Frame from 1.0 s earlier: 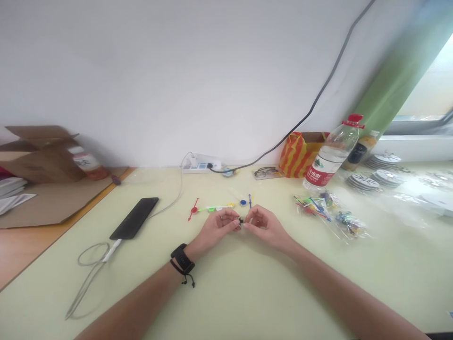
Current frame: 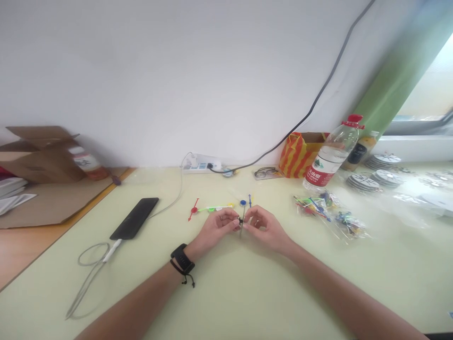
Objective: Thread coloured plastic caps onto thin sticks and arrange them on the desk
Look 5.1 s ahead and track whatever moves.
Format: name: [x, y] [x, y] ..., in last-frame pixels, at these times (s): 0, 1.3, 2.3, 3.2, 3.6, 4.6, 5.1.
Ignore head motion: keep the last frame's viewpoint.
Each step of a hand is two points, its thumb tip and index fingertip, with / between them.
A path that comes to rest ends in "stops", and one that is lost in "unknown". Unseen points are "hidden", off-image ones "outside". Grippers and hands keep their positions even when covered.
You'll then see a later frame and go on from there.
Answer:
right hand: [244, 226]/[247, 221] [246, 228]/[243, 219] [245, 228]/[244, 221] [245, 228]/[245, 222] [249, 222]/[245, 218] [250, 222]/[250, 230] [245, 228]/[244, 222]

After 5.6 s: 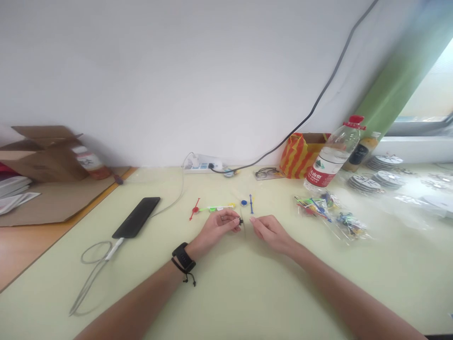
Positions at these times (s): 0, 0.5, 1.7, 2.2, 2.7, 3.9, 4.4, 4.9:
black stick with black cap: [241, 222] [241, 222] [242, 222] [241, 222] [242, 223] [241, 222] [236, 217] [236, 248]
left hand: [240, 221]/[240, 220] [240, 221]/[240, 220] [240, 221]/[240, 220] [240, 221]/[240, 221] [240, 221]/[241, 221] [240, 222]/[240, 221] [233, 214]/[237, 213] [243, 233]/[243, 229]
right hand: [250, 222]/[259, 238] [246, 227]/[244, 216] [250, 227]/[244, 216] [251, 225]/[246, 223] [245, 229]/[244, 221] [250, 226]/[245, 208] [249, 224]/[252, 231] [253, 224]/[249, 218]

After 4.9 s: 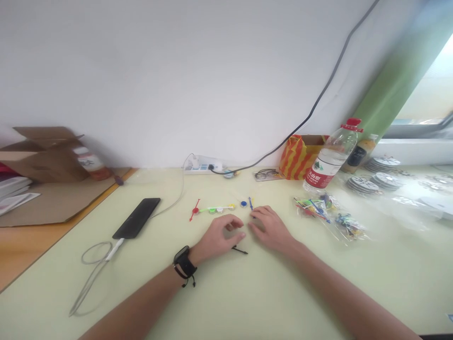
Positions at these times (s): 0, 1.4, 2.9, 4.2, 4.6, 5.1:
black stick with black cap: [236, 248] [220, 219] [196, 214] [205, 213] stops
blue plastic cap: [243, 204] [243, 204] [243, 204] [243, 204] [238, 226] [238, 223]
blue thin stick: [251, 204] [261, 204] [256, 216] [251, 207] [247, 224] [236, 226]
green stick with green cap: [212, 211] [212, 211] [201, 208] [209, 203] stops
white stick with white cap: [219, 209] hidden [215, 201] stops
left hand: [243, 234]/[243, 229] [234, 215]/[227, 223] [226, 219]/[225, 207] [236, 229]/[242, 221] [240, 231]/[242, 224] [243, 230]/[244, 223]
right hand: [253, 225]/[249, 219] [268, 212]/[261, 213] [265, 215]/[262, 218] [261, 216]/[252, 216] [261, 224]/[257, 228] [246, 231]/[248, 232]

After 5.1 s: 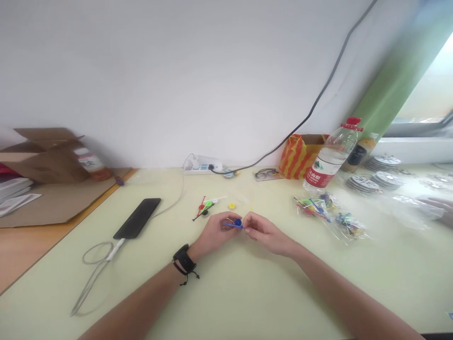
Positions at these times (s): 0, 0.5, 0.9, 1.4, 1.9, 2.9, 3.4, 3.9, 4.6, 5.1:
blue plastic cap: [238, 223] [240, 224] [242, 228] [241, 222] [241, 224] [241, 219] [232, 209] [226, 206] [223, 214] [214, 210]
blue thin stick: [236, 226] [239, 225] [243, 226] [243, 223] [246, 223] [242, 219] [232, 210] [228, 207] [226, 214] [215, 209]
yellow thin stick: [253, 202] [253, 202] [253, 202] [253, 202] [253, 202] [253, 202] [251, 210] [255, 212] [249, 217] [246, 210]
left hand: [243, 229]/[244, 223] [244, 230]/[247, 226] [243, 227]/[248, 226] [243, 227]/[246, 223] [243, 230]/[242, 227] [239, 222]/[239, 216] [229, 208]/[231, 205] [222, 201]/[225, 204] [226, 215]/[228, 212] [235, 225]/[237, 214]
right hand: [246, 231]/[248, 232] [248, 226]/[246, 227] [248, 227]/[243, 231] [247, 225]/[245, 224] [247, 223]/[247, 224] [253, 216]/[262, 235] [255, 223]/[249, 216] [261, 217]/[253, 216] [261, 216]/[257, 219] [260, 219]/[250, 219]

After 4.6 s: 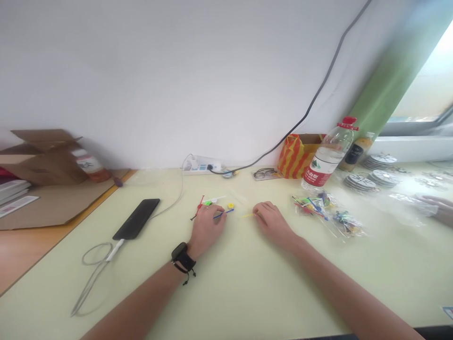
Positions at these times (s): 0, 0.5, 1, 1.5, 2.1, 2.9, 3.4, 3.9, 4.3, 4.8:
blue plastic cap: [222, 213] [213, 210] [213, 210] [213, 210] [213, 210] [213, 210] [213, 210] [213, 210] [213, 210] hidden
blue thin stick: [224, 213] [212, 208] [212, 208] [212, 208] [212, 208] [212, 208] [212, 208] [212, 208] [212, 208] hidden
yellow plastic cap: [231, 206] [231, 206] [236, 220] [236, 220] [239, 221] [240, 224] [241, 225] [240, 219] [237, 217] [233, 209]
yellow thin stick: [247, 216] [244, 209] [246, 205] [235, 221] [239, 221] [240, 223] [242, 223] [242, 224] [238, 218] [232, 210]
left hand: [225, 214]/[226, 212] [234, 224]/[236, 214] [239, 227]/[243, 218] [242, 226]/[242, 220] [243, 227]/[243, 221] [241, 229]/[241, 226] [243, 229]/[243, 227] [238, 221]/[238, 217] [236, 217]/[235, 214] [231, 210]/[232, 206]
right hand: [259, 215]/[255, 218] [259, 218]/[249, 218] [256, 214]/[249, 213] [247, 219]/[246, 219] [247, 223]/[246, 224] [246, 224]/[247, 222] [247, 223]/[247, 219] [251, 218]/[245, 203] [258, 205]/[264, 230] [253, 211]/[255, 227]

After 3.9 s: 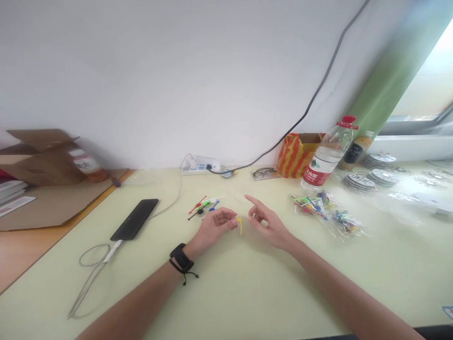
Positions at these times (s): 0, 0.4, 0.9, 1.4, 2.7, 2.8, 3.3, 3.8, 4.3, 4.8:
black stick with black cap: [200, 212] [200, 212] [200, 212] [200, 212] [211, 216] [217, 218] [227, 220] stops
blue plastic cap: [212, 209] [212, 209] hidden hidden hidden [236, 225] stops
blue thin stick: [213, 207] [213, 207] hidden hidden hidden [236, 225] stops
yellow plastic cap: [239, 220] [236, 218] [231, 209] [227, 208] [245, 215] [250, 222] [243, 229] stops
yellow thin stick: [241, 225] [237, 219] [231, 210] [222, 209] [244, 216] [249, 223] [245, 227] stops
green stick with green cap: [206, 204] [206, 204] [206, 204] [206, 204] [247, 209] [252, 213] [246, 216] stops
white stick with white cap: [213, 200] [213, 200] [213, 200] hidden [246, 212] [254, 212] stops
small clear plastic bag: [237, 196] [237, 196] [237, 196] [237, 196] [250, 200] [251, 200] [248, 184] [233, 181] [227, 183] [233, 187]
left hand: [237, 222]/[237, 217] [235, 217]/[234, 214] [229, 210]/[231, 207] [217, 200]/[227, 206] [238, 221]/[248, 214] [245, 225]/[254, 218] [241, 197]/[244, 173] [228, 179]/[229, 185] [229, 176]/[235, 186] [232, 192]/[228, 197]
right hand: [250, 218]/[244, 203] [257, 206]/[263, 231] [252, 211]/[254, 227] [246, 224]/[241, 211] unknown

